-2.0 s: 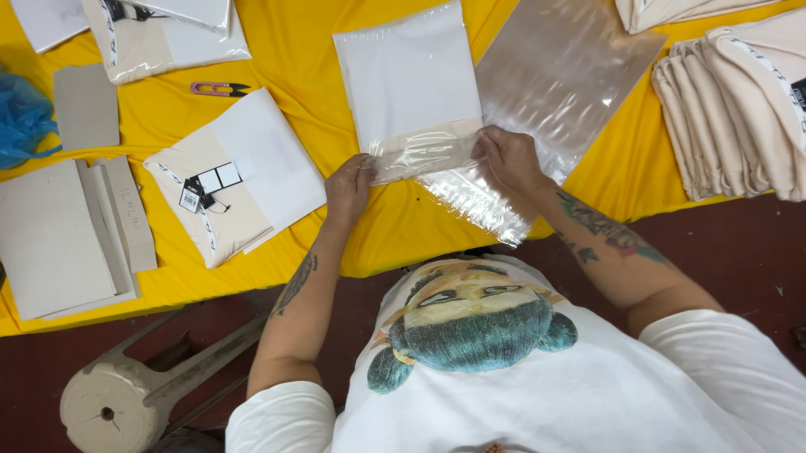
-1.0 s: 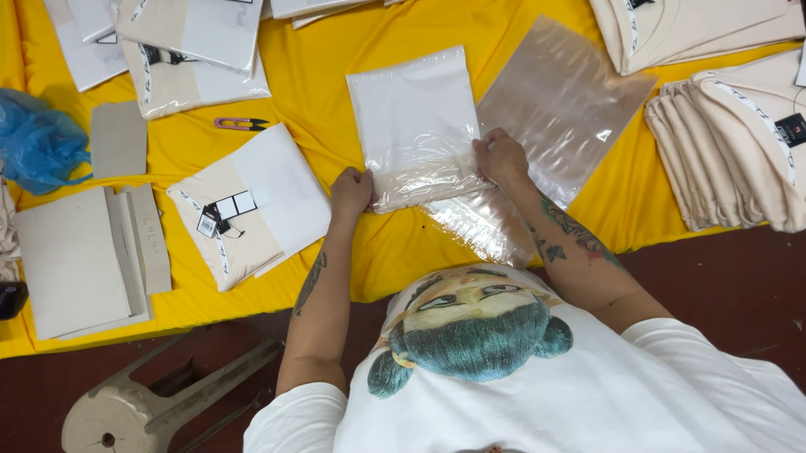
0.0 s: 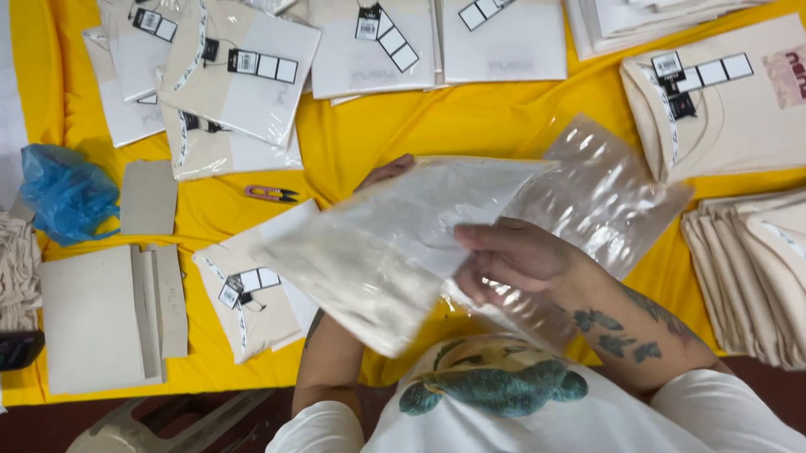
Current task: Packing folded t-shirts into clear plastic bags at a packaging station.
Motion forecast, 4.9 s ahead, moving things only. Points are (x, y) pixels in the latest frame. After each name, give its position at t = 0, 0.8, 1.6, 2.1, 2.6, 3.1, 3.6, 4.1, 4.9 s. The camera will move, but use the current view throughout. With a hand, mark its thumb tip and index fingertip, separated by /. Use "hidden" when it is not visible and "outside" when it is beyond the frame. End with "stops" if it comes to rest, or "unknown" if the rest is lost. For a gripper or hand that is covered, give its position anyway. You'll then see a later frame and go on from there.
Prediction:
bagged cream t-shirt with white paper: (397, 245) (225, 125) stops
folded cream t-shirt with white paper and tags: (258, 283) (258, 283) (296, 293) (373, 305) (373, 305) (373, 305) (373, 305) (361, 316) (368, 330)
clear plastic bag: (592, 214) (592, 214) (592, 214) (556, 222) (552, 219) (571, 201) (573, 218) (571, 238) (460, 190)
left hand: (378, 146)/(360, 128) (258, 167)/(258, 163) (265, 330)/(247, 317) (325, 283)/(323, 273) (525, 246)/(515, 240) (519, 233)/(524, 241) (492, 239)/(499, 243) (434, 261)/(430, 240) (392, 262)/(388, 222)
right hand: (473, 235)/(451, 275) (491, 272)/(502, 235) (342, 292)/(354, 265) (505, 278)/(510, 274) (558, 256)/(547, 260) (544, 242)/(544, 248) (538, 259)/(540, 261) (514, 269)/(514, 267) (409, 244)/(403, 222)

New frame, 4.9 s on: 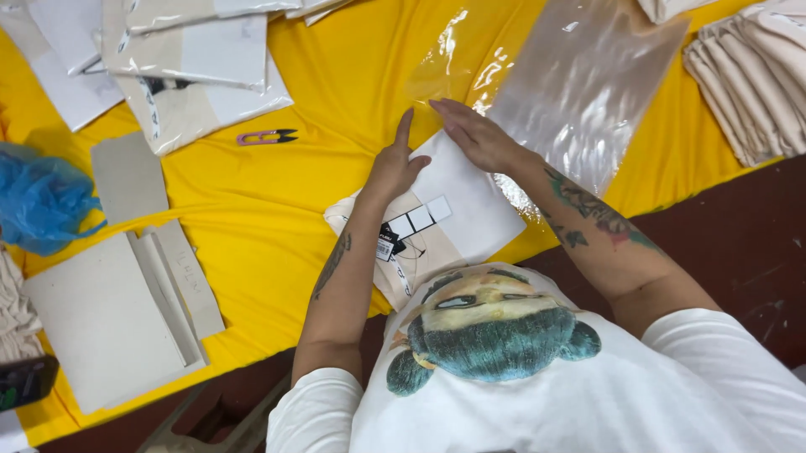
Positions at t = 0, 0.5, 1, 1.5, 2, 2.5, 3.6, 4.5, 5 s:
folded cream t-shirt with white paper and tags: (428, 216) (453, 194) (465, 157) (506, 142) (506, 142) (506, 142) (506, 142) (506, 142) (479, 156)
clear plastic bag: (466, 82) (488, 57) (502, 36) (503, 13) (505, 16) (499, 17) (481, 21) (497, 30) (486, 30)
left hand: (425, 156)/(410, 116) (438, 135)/(434, 98) (402, 113)/(393, 102) (445, 113)/(436, 89) (498, 49)/(507, 61) (465, 26)/outside (484, 121)/(493, 72) (502, 119)/(519, 105) (473, 138)/(492, 131)
right hand: (449, 113)/(431, 103) (477, 129)/(462, 117) (529, 105)/(525, 111) (526, 78)/(531, 81) (536, 54)/(533, 67) (499, 103)/(511, 87) (524, 84)/(530, 74) (521, 91)/(534, 77) (525, 128)/(520, 122)

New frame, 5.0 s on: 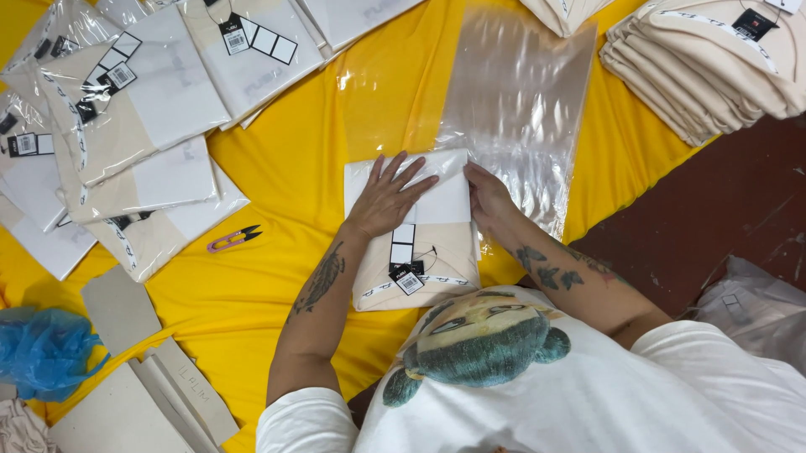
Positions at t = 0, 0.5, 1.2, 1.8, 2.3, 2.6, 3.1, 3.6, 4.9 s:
folded cream t-shirt with white paper and tags: (412, 230) (406, 233) (404, 240) (402, 241) (403, 238) (405, 241) (406, 237) (403, 250) (403, 250)
clear plastic bag: (397, 101) (392, 107) (385, 106) (383, 120) (378, 107) (382, 110) (387, 107) (382, 108) (359, 132)
left hand: (417, 195)/(434, 181) (364, 189)/(378, 166) (336, 192)/(343, 179) (338, 216)/(344, 208) (341, 197)/(322, 187) (342, 190)/(339, 185) (357, 181)/(339, 170) (365, 157)/(326, 146) (323, 213)/(328, 208)
right hand: (467, 168)/(462, 159) (438, 172)/(441, 159) (432, 194)/(429, 179) (444, 209)/(460, 163) (377, 171)/(365, 162) (377, 162)/(360, 154) (380, 194)/(367, 191) (381, 185)/(359, 167) (373, 217)/(354, 204)

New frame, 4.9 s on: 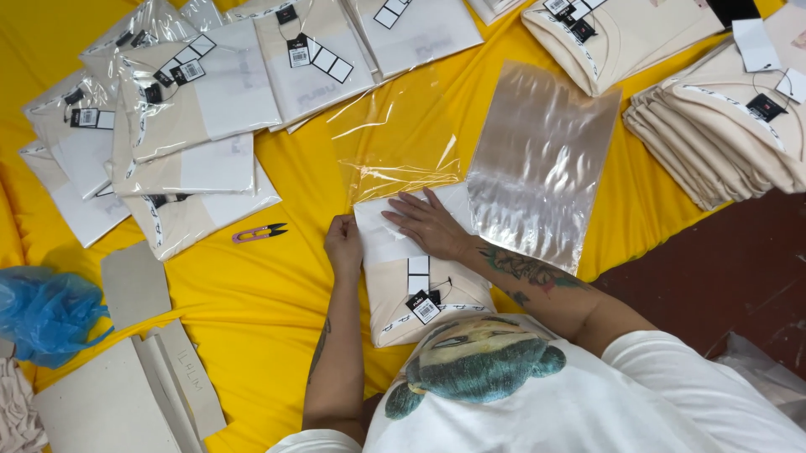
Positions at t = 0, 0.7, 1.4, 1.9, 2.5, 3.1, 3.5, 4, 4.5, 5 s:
folded cream t-shirt with white paper and tags: (422, 264) (422, 264) (422, 264) (422, 264) (422, 264) (422, 264) (422, 264) (422, 264) (422, 264) (413, 248)
clear plastic bag: (397, 148) (399, 144) (400, 145) (391, 146) (400, 149) (405, 161) (405, 154) (412, 159) (401, 185) (411, 195)
left hand: (348, 219)/(354, 215) (375, 213)/(357, 187) (349, 202)/(351, 198) (348, 212)/(350, 214) (346, 211)/(350, 212) (345, 237)/(348, 232) (419, 240)/(399, 213) (350, 218)/(354, 213) (356, 268)/(361, 266) (369, 293)/(346, 277)
right hand: (398, 228)/(382, 213) (395, 225)/(377, 211) (396, 226)/(382, 214) (442, 219)/(426, 208) (461, 206)/(452, 196) (465, 234)/(456, 226) (447, 223)/(443, 217) (446, 233)/(442, 227) (462, 256)/(453, 247) (458, 280)/(450, 274)

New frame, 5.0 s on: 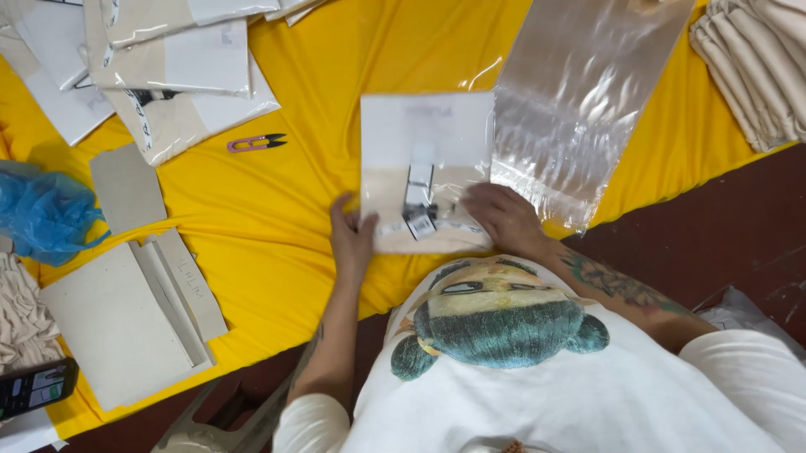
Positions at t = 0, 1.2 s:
clear plastic bag: (428, 113) (445, 91)
left hand: (374, 220)/(351, 201) (395, 206)/(396, 202)
right hand: (470, 213)/(463, 206) (461, 177)/(463, 182)

